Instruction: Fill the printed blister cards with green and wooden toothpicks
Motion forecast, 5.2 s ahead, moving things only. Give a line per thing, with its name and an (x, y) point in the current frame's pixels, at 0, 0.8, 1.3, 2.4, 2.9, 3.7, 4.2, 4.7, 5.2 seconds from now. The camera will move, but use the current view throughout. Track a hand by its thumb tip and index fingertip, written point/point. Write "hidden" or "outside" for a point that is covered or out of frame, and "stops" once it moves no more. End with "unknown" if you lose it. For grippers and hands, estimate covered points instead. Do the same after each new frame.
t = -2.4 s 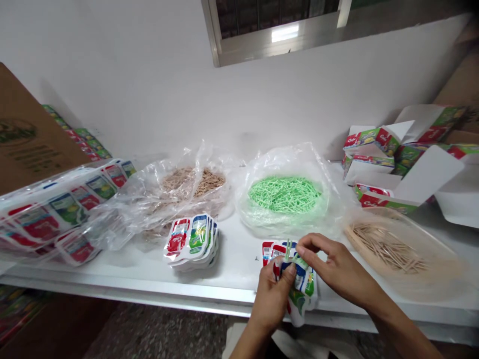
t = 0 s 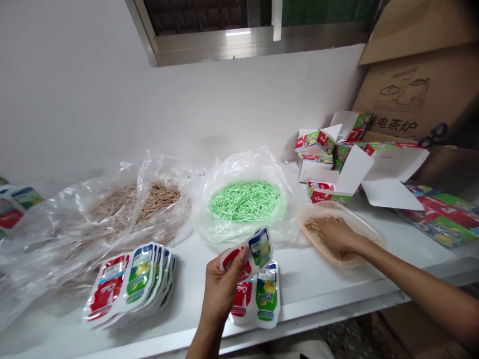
red and green printed pouch: (249, 254) (268, 215) (280, 215) (251, 220) (250, 258) (265, 296) (247, 324) (244, 320) (244, 321)
bunch of wooden toothpicks: hidden (335, 208) (303, 221) (266, 245) (270, 238) (250, 254) (238, 264) (235, 259) (237, 258)
left hand: (247, 253)/(248, 262) (266, 216)/(269, 216) (276, 221)/(284, 229) (237, 226)/(247, 220) (247, 251)/(251, 254) (257, 287)/(261, 284) (245, 273)/(252, 274) (241, 270)/(247, 272) (241, 273)/(251, 266)
right hand: (320, 231)/(317, 228) (333, 195)/(335, 206) (303, 214)/(299, 208) (278, 252)/(272, 259) (269, 254)/(264, 246) (268, 270)/(238, 247) (243, 264)/(244, 271) (243, 263)/(247, 271) (248, 263)/(250, 269)

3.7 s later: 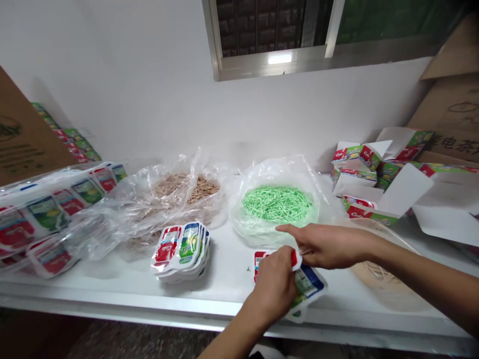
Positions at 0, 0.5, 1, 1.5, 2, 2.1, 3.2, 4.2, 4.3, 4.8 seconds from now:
red and green printed pouch: (302, 280) (285, 297) (282, 295) (282, 294) (283, 296) (283, 296) (287, 294) (283, 264) (279, 260) (260, 252)
bunch of wooden toothpicks: (291, 241) (279, 247) (276, 243) (277, 243) (278, 243) (278, 243) (279, 246) hidden hidden hidden
left hand: (294, 272)/(299, 269) (285, 256)/(290, 260) (281, 253)/(284, 258) (282, 255)/(288, 254) (283, 256)/(288, 254) (284, 256)/(288, 254) (286, 259)/(296, 261) (274, 256)/(276, 248) (269, 253)/(271, 246) (260, 261)/(250, 231)
right hand: (307, 258)/(279, 234) (285, 248)/(283, 255) (284, 247)/(286, 256) (287, 250)/(288, 254) (284, 246)/(281, 251) (284, 246)/(281, 252) (285, 246)/(285, 252) (316, 214)/(309, 214) (314, 219)/(309, 220) (285, 243)/(282, 247)

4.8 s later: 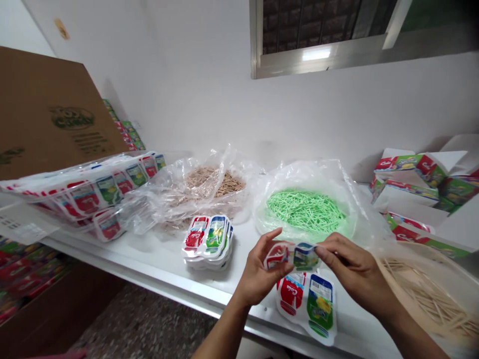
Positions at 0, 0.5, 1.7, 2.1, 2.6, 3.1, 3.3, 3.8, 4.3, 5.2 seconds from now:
red and green printed pouch: (292, 256) (228, 237) (206, 231) stops
red and green printed pouch: (306, 299) (306, 299) (306, 299) (302, 274) (301, 276) (306, 270) (299, 262) (277, 236) (284, 180) (298, 183)
left hand: (293, 266)/(281, 232) (223, 230)/(215, 214) (284, 268)/(278, 267) (279, 255)/(277, 244) (307, 269)/(300, 265) (312, 258)/(308, 263) (302, 247)/(300, 252) (275, 225)/(275, 227) (282, 180)/(281, 188) (294, 182)/(298, 188)
right hand: (322, 252)/(318, 256) (247, 217)/(249, 223) (314, 234)/(317, 245) (313, 260)/(315, 252) (316, 259)/(318, 271) (324, 225)/(320, 233) (307, 213)/(306, 215) (294, 212)/(291, 214) (313, 204)/(308, 204) (315, 190)/(314, 197)

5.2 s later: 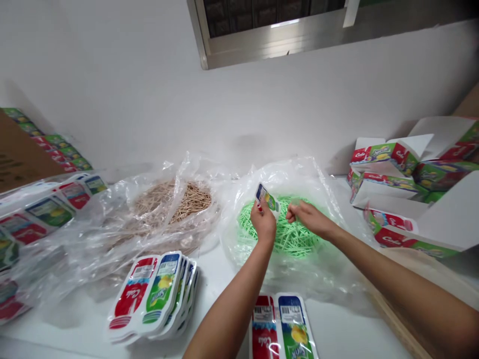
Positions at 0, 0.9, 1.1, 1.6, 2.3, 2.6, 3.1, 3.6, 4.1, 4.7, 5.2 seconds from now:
red and green printed pouch: (266, 201) (263, 263) (263, 287) (262, 325) outside outside outside outside outside outside outside
bunch of green toothpicks: (293, 204) (302, 236) (300, 233) (292, 305) (302, 349) (297, 350) (289, 351) (280, 353) (287, 356) outside outside
left hand: (264, 198)/(270, 203) (258, 251)/(263, 250) (260, 269)/(267, 273) (269, 323)/(265, 327) outside outside outside outside outside outside outside
right hand: (289, 206)/(290, 214) (297, 240)/(302, 248) (296, 236)/(298, 243) (295, 326)/(305, 333) outside outside/(282, 322) (277, 334)/(271, 331) outside/(293, 353) outside outside outside

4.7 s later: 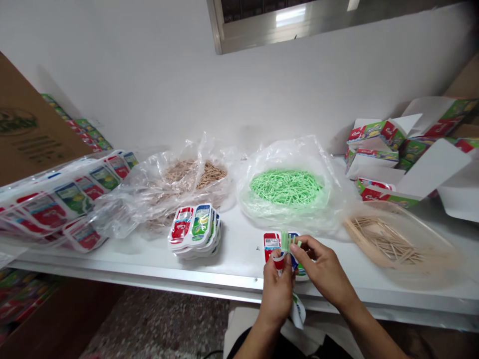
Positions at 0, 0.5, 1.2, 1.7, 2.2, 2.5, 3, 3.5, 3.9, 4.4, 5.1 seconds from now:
red and green printed pouch: (290, 284) (290, 286) (292, 286) (292, 286) (294, 287) (292, 285) (291, 285) (291, 285) (290, 284) (288, 274) (289, 269)
bunch of green toothpicks: (286, 242) (287, 243) (287, 245) (286, 246) (288, 248) (288, 250) (288, 250) (288, 250) (287, 247) (289, 247) (300, 248)
left hand: (291, 254)/(293, 251) (295, 255)/(296, 261) (295, 258)/(296, 265) (292, 258)/(295, 264) (292, 259)/(294, 267) (289, 259)/(293, 267) (291, 260)/(294, 266) (290, 259)/(293, 261) (292, 258)/(294, 260) (293, 254)/(296, 260) (290, 250)/(295, 254)
right hand: (293, 247)/(292, 247) (291, 247)/(292, 250) (292, 249)/(291, 249) (294, 250)/(291, 245) (294, 248)/(294, 254) (299, 250)/(297, 257) (299, 252)/(299, 259) (299, 250)/(298, 258) (297, 248)/(292, 245) (294, 242)/(289, 250) (328, 225)/(322, 228)

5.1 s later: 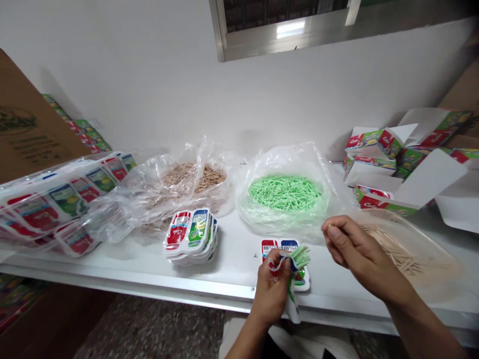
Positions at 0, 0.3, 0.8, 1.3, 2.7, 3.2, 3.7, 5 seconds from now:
red and green printed pouch: (288, 280) (288, 278) (290, 275) (285, 277) (299, 261) (307, 256) (292, 248) (298, 231)
bunch of green toothpicks: (299, 258) (304, 261) (311, 263) (299, 255) (317, 252) (325, 244) (306, 229) hidden
single green toothpick: hidden hidden (305, 249) (338, 260) (372, 288) (383, 267) hidden hidden
single wooden toothpick: hidden hidden hidden hidden (310, 243) (323, 231) hidden hidden
left hand: (289, 260)/(294, 264) (296, 262)/(297, 265) (299, 267)/(299, 268) (289, 259)/(292, 263) (309, 257)/(311, 252) (319, 249)/(320, 246) (300, 233)/(297, 230) (293, 231)/(295, 233)
right hand: (328, 235)/(322, 238) (329, 234)/(322, 232) (312, 244)/(307, 240) (331, 242)/(325, 243) (319, 239)/(314, 239) (334, 220)/(330, 220) (371, 216)/(371, 209) (329, 232)/(325, 237)

